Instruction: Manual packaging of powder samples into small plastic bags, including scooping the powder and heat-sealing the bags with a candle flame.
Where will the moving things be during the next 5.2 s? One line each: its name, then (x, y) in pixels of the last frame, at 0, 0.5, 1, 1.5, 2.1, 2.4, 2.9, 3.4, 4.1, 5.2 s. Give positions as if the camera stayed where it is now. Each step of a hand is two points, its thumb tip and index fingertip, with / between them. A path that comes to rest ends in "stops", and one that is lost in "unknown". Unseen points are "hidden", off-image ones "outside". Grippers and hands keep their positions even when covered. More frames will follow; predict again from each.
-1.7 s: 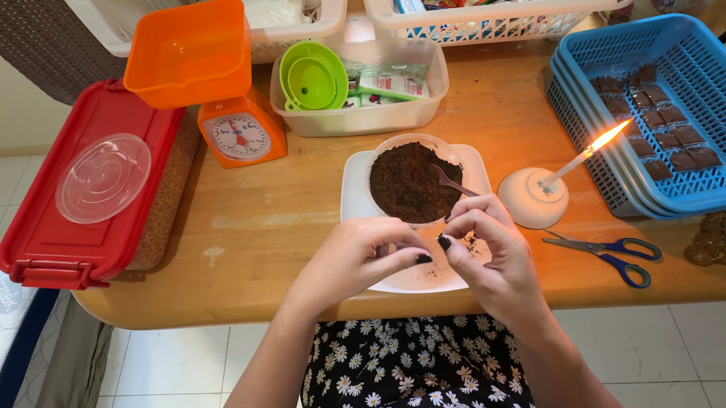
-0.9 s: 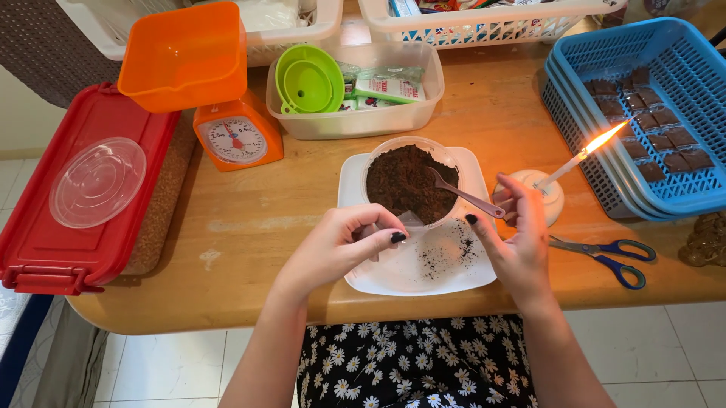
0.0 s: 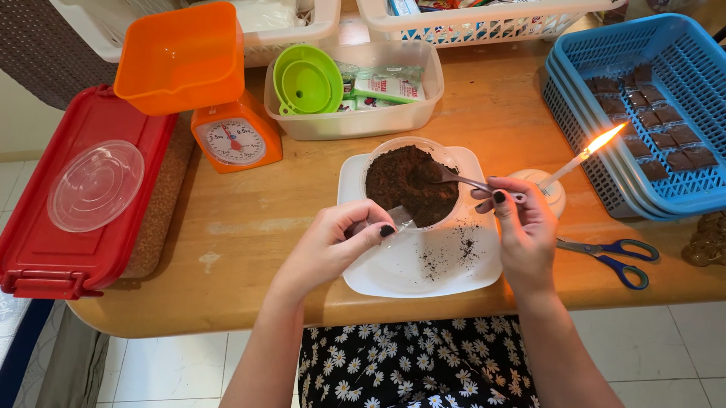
pink plastic spoon: (472, 182) (474, 187) (479, 187) (495, 204) (493, 211) (494, 208) (481, 204) (465, 200) (502, 197) (444, 199)
small clear plastic bag: (392, 222) (398, 216) (399, 215) (403, 214) (406, 219) (408, 219) (410, 216) (407, 215) (407, 211) (416, 234)
left hand: (388, 228)/(390, 236) (389, 225)/(396, 229) (389, 222)/(393, 227) (390, 217)/(399, 229) (400, 226)/(407, 237) (401, 227)/(411, 236) (405, 223)/(406, 230) (411, 213)/(419, 216) (394, 212)/(415, 206) (420, 219)/(420, 190)
right hand: (499, 193)/(489, 182) (510, 196)/(498, 185) (513, 198)/(503, 188) (563, 196)/(542, 197) (554, 199)/(536, 200) (549, 194)/(530, 197) (537, 185)/(513, 185) (494, 186)/(482, 178) (569, 197)/(559, 180) (417, 232)/(422, 227)

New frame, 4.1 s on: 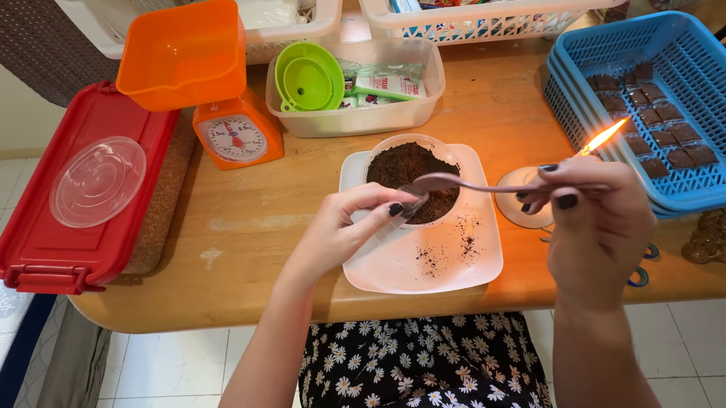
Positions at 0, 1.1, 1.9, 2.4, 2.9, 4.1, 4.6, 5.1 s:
pink plastic spoon: (499, 189) (451, 191) stops
small clear plastic bag: (406, 206) (415, 229) (442, 225) (451, 238) (461, 235) (459, 228) (470, 227) (481, 223)
left hand: (394, 208)/(414, 202) (419, 214)/(419, 185) (425, 254)/(444, 260) (446, 266)/(455, 284) (441, 273)/(457, 271) (450, 283)/(468, 284) (450, 292)/(443, 301) (447, 304)/(459, 306)
right hand: (567, 191)/(557, 175) (416, 227)/(420, 222) (464, 190)/(457, 185) (472, 207)/(466, 201) (490, 190)/(492, 182) (483, 169)/(484, 163) (495, 164)/(499, 159) (508, 146)/(512, 140)

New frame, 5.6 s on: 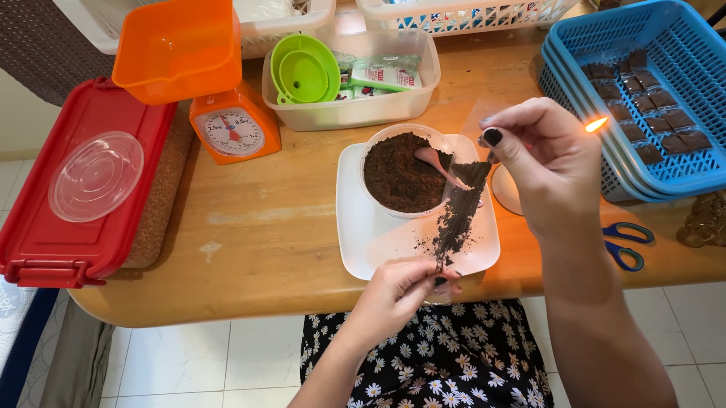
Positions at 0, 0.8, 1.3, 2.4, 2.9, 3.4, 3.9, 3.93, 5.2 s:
small clear plastic bag: (462, 205) (468, 202) (473, 204) (449, 203) (452, 198) (463, 185) (449, 194) (449, 194) (457, 194)
left hand: (432, 278)/(456, 279) (434, 282)/(440, 280) (438, 286)/(448, 248) (439, 223)/(455, 215) (451, 229)/(455, 206) (447, 229)/(454, 215) (455, 236)/(458, 220) (456, 238)/(459, 215) (447, 249)/(457, 220)
right hand: (491, 131)/(490, 126) (506, 125)/(512, 121) (503, 150)/(501, 142) (495, 173)/(469, 141) (468, 179)/(461, 170) (472, 179)/(469, 153) (459, 192)/(449, 171) (459, 192)/(450, 169) (459, 188)/(454, 159)

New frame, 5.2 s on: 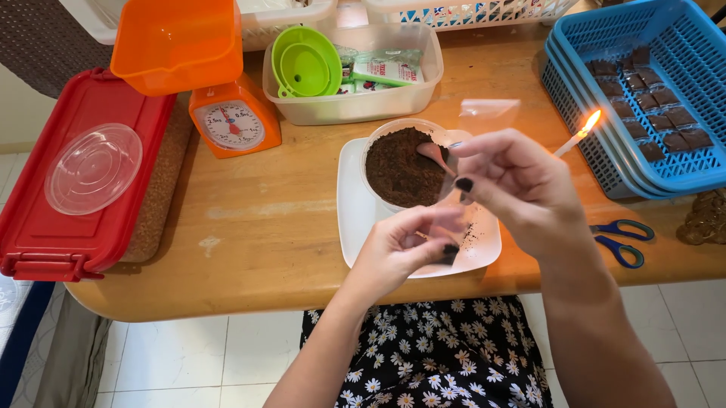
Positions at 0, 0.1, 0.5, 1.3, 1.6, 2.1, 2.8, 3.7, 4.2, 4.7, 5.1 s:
small clear plastic bag: (463, 190) (469, 190) (473, 194) (474, 193) (470, 195) (444, 198) (448, 216) (458, 230) (464, 228) (476, 221) (480, 229)
left hand: (451, 245)/(462, 216) (450, 257)/(463, 236) (451, 265)/(453, 237) (434, 256)/(438, 236) (442, 258)/(449, 236) (451, 241)/(445, 241) (454, 252)/(459, 250) (470, 285)/(471, 231) (462, 261)/(474, 254) (464, 285)/(468, 221) (461, 263)/(460, 250)
right hand: (465, 184)/(460, 154) (477, 172)/(470, 148) (480, 173)/(476, 150) (489, 173)/(483, 153) (485, 181)/(477, 156) (462, 205)/(454, 184) (464, 211)/(449, 197) (473, 206)/(454, 194) (484, 204)/(470, 189) (501, 194)/(480, 186) (503, 192)/(484, 186)

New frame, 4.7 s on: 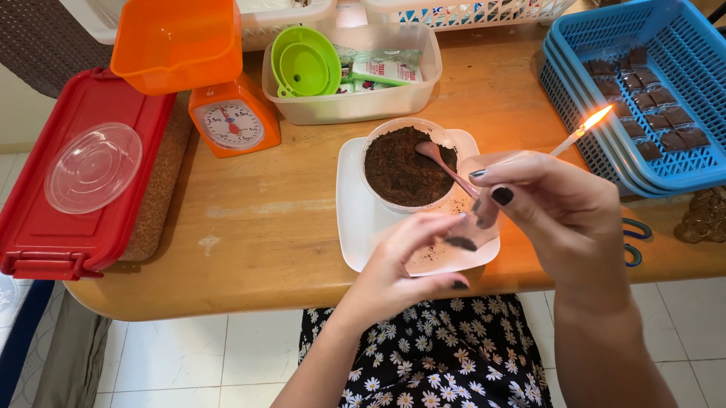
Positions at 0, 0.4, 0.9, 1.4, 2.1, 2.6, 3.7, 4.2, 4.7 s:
small clear plastic bag: (474, 218) (479, 226) (472, 239) (469, 278) (463, 252) (472, 258) (486, 261) (480, 262) (476, 262)
left hand: (463, 281)/(466, 218) (460, 260)/(459, 247) (453, 256)/(470, 249) (451, 281)/(468, 270) (452, 257)/(459, 245) (454, 267)/(449, 233) (476, 268)/(473, 220) (464, 258)/(474, 226) (462, 255)/(470, 228)
right hand: (499, 191)/(478, 183) (501, 188)/(482, 183) (536, 223)/(495, 168) (477, 312)/(481, 309) (481, 261)/(474, 260) (501, 262)/(509, 241) (506, 267)/(510, 246) (493, 266)/(506, 232) (503, 265)/(511, 234)

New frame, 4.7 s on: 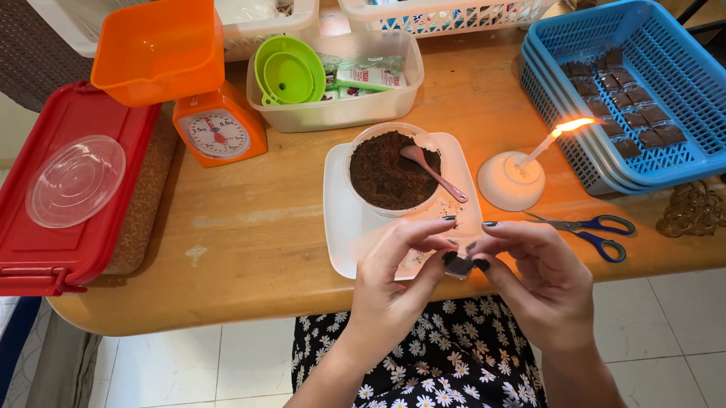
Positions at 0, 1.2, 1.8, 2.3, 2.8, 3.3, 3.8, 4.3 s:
left hand: (445, 253)/(452, 226) (442, 252)/(439, 215) (440, 250)/(445, 212) (435, 248)/(448, 224) (438, 245)/(451, 235) (440, 250)/(445, 238) (442, 251)/(447, 247) (441, 255)/(446, 250)
right hand: (488, 263)/(494, 231) (490, 255)/(502, 241) (490, 259)/(495, 238) (485, 258)/(485, 233) (484, 256)/(484, 243) (480, 251)/(476, 245) (487, 261)/(483, 260) (499, 254)/(480, 240)

